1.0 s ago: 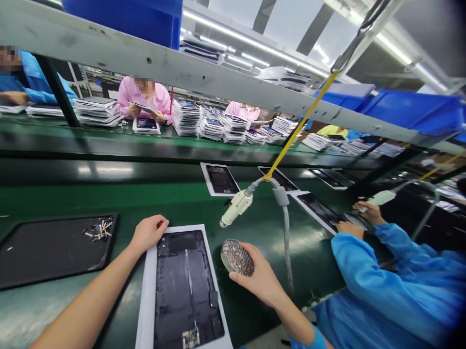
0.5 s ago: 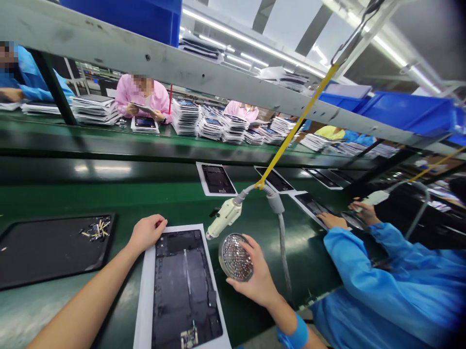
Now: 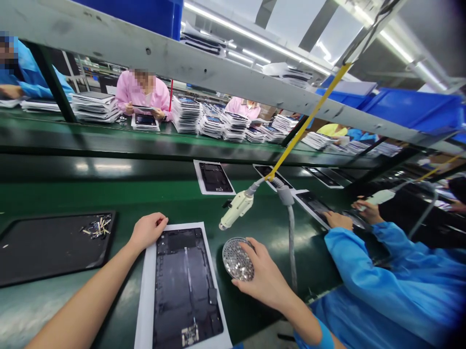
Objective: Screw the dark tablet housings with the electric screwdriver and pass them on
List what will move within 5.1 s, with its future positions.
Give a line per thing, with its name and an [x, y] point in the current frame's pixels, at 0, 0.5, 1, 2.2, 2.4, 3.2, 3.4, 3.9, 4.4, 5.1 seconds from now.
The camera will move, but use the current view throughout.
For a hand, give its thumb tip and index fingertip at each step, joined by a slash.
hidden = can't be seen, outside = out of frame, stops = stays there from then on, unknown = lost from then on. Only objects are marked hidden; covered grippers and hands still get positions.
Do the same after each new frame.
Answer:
round dish of screws: [239, 260] [235, 264] [242, 245] [236, 266] [233, 268] [241, 259] [239, 259] [236, 260] [229, 252] [225, 243]
right hand: [239, 279]/[238, 246] [235, 283]/[233, 249] [235, 252]/[247, 235] [237, 286]/[244, 249] [231, 297]/[233, 250] [231, 278]/[245, 246] [228, 280]/[243, 246] [226, 281]/[239, 247] [231, 275]/[226, 236] [228, 262]/[226, 223]

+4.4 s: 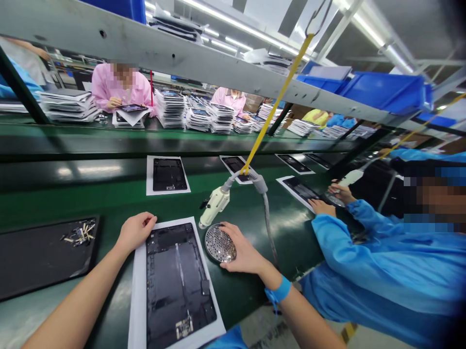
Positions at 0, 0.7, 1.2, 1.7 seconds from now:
round dish of screws: [221, 243] [217, 235] stops
right hand: [224, 265]/[217, 228] [220, 254]/[216, 216] [217, 251]/[214, 216] [213, 237]/[211, 221]

